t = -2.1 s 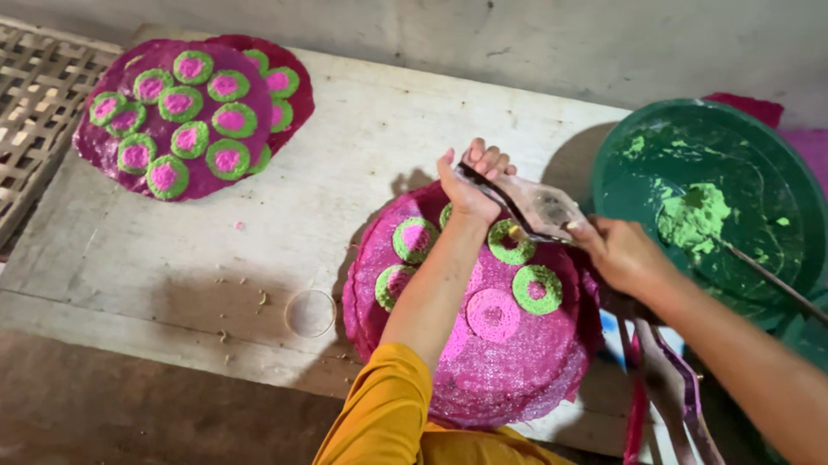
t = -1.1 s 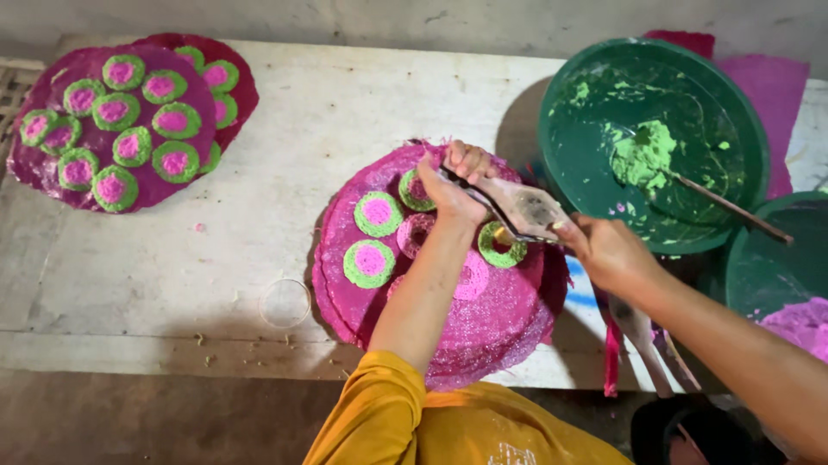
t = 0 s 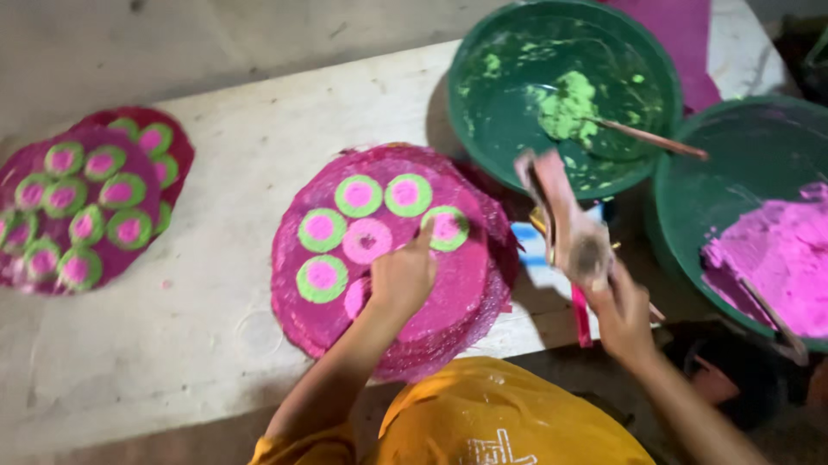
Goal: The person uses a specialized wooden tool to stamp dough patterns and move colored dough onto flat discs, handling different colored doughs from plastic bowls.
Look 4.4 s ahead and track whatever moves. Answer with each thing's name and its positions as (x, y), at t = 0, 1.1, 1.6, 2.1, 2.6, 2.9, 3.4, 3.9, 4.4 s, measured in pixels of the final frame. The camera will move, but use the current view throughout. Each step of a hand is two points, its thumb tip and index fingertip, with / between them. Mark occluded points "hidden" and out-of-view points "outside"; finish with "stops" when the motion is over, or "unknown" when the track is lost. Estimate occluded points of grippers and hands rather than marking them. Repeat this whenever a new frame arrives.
dark-edged wooden dough press with brass nozzle: (578, 243) (588, 350) (591, 336) stops
pink-stained wooden dough press with plunger: hidden (602, 275) outside outside outside outside outside (748, 415) (472, 273)
left hand: (430, 256)/(429, 216) (569, 334)/(588, 327) (784, 235)/(785, 171) outside outside outside outside (695, 412)/(720, 401) (502, 336)/(528, 325)
right hand: (598, 284)/(593, 268) (624, 318)/(648, 275) outside outside outside outside outside outside (786, 367)/(793, 323)

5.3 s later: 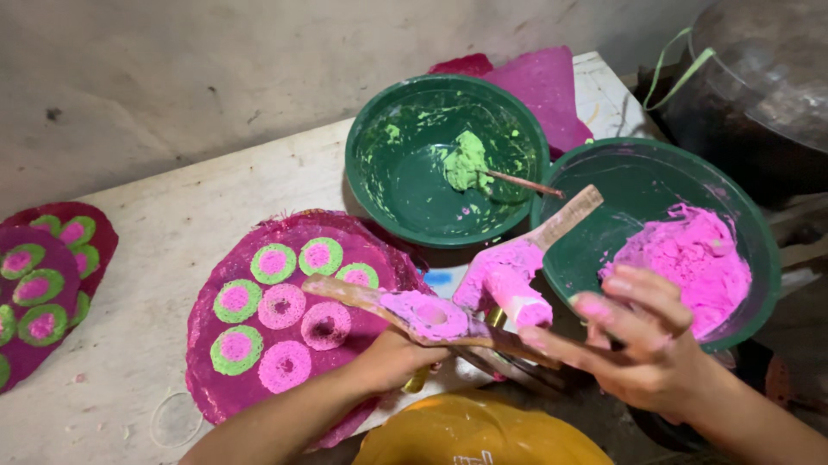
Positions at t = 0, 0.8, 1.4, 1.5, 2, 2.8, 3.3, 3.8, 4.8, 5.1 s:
pink-stained wooden dough press with plunger: (433, 318) (377, 293) (370, 291) (369, 291) (365, 283) (449, 202) (424, 188) (409, 195) (388, 232) (414, 237)
wooden spatula coated in pink dough: (656, 327) (656, 327) (656, 327) (656, 327) (656, 327) (517, 214) (467, 217) (454, 226) (737, 276) (697, 242)
left hand: (444, 351)/(455, 342) (399, 322)/(404, 316) (399, 312)/(401, 305) (398, 312)/(401, 306) (400, 296)/(396, 281) (458, 190)/(399, 136) (428, 181)/(371, 132) (411, 197)/(373, 133) (409, 256)/(422, 242) (422, 270)/(436, 263)
right hand: (589, 318)/(535, 339) (620, 369)/(617, 361) (588, 374)/(583, 352) (571, 353)/(564, 338) (537, 319)/(542, 297) (538, 255)/(536, 227) (485, 248)/(483, 224) (487, 244)/(478, 223) (729, 286)/(723, 258) (735, 271)/(719, 247)

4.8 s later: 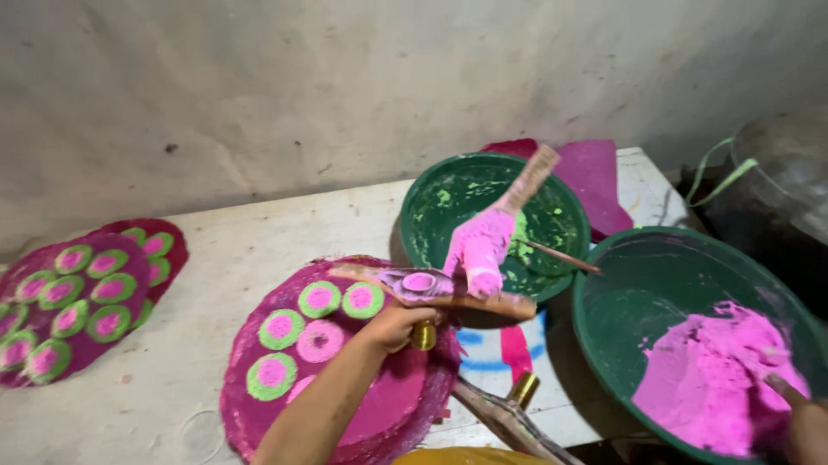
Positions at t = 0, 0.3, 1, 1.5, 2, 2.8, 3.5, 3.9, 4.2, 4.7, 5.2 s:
pink-stained wooden dough press with plunger: (422, 285) (446, 294) (486, 297) (516, 289) (555, 313) (528, 309) (582, 271) (605, 279) (584, 247) (554, 272) (558, 262)
wooden spatula coated in pink dough: (779, 385) (731, 341) (786, 392) (782, 371) (711, 444) (753, 320) (644, 302) (665, 303) (653, 295) (697, 301) (673, 288)
left hand: (439, 311)/(452, 300) (450, 327)/(463, 322) (490, 328)/(500, 329) (526, 321)/(532, 321) (570, 338)/(571, 316) (515, 344)/(531, 349) (604, 306)/(606, 303) (614, 322)/(617, 313) (594, 289)/(598, 282) (574, 303)/(582, 251) (579, 276)/(579, 255)
right hand: (771, 395)/(764, 363) (775, 378)/(756, 350) (814, 434)/(783, 392) (796, 428)/(779, 381) outside/(716, 449) (806, 390)/(787, 338) (637, 348)/(636, 328) (651, 331)/(656, 313) (649, 316)/(652, 299) (715, 336)/(686, 301) (665, 316)/(672, 277)

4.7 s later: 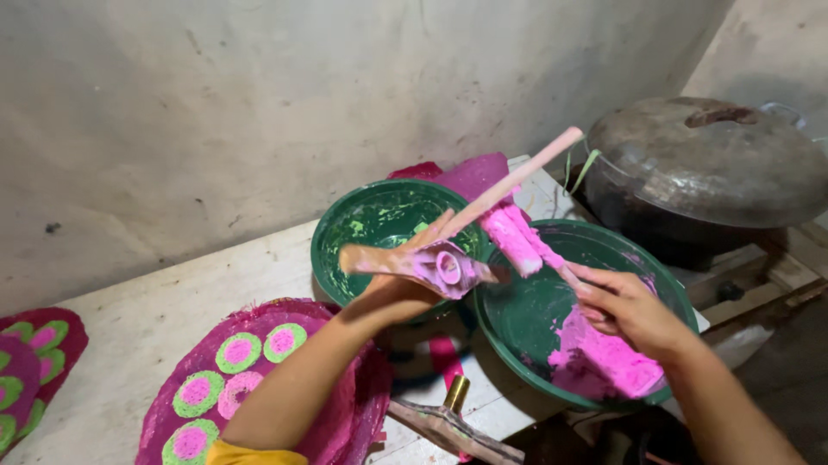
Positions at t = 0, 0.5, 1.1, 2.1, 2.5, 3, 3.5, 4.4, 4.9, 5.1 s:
pink-stained wooden dough press with plunger: (444, 266) (450, 257) (399, 255) (284, 325) (349, 296) (363, 306) (348, 286) (230, 388) (183, 413) (177, 412)
wooden spatula coated in pink dough: (559, 265) (523, 255) (572, 244) (652, 334) (636, 350) (636, 350) (636, 350) hidden hidden hidden
wooden spatula coated in green dough: (453, 249) (453, 249) (453, 249) (453, 249) (428, 253) (422, 255) (440, 273) (283, 334) (190, 330) (205, 320)
left hand: (465, 290)/(463, 243) (470, 265)/(467, 247) (410, 288)/(412, 272) (310, 343)/(317, 339) (374, 295)/(375, 293) (378, 288)/(356, 273) (364, 275)/(334, 256) (264, 364)/(265, 356) (224, 391)/(224, 383) (207, 381)/(197, 369)
right hand: (584, 292)/(561, 268) (536, 283)/(533, 248) (594, 277)/(590, 245) (647, 331)/(653, 297) (443, 254)/(442, 248) (436, 261)/(439, 261) (466, 274)/(450, 279) (354, 327)/(329, 322) (215, 345)/(210, 336) (200, 368)/(188, 363)

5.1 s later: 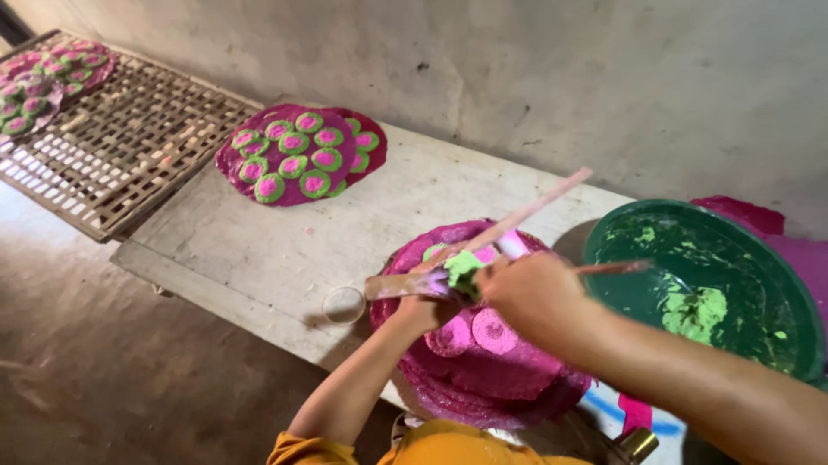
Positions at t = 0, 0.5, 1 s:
pink-stained wooden dough press with plunger: (437, 282) (396, 260) (404, 246)
wooden spatula coated in green dough: (580, 270) (450, 249) (459, 271)
left hand: (471, 280)/(467, 263) (433, 256)/(430, 240) (414, 232)/(412, 209)
right hand: (513, 288)/(504, 274) (476, 279)/(457, 255) (472, 289)/(465, 268)

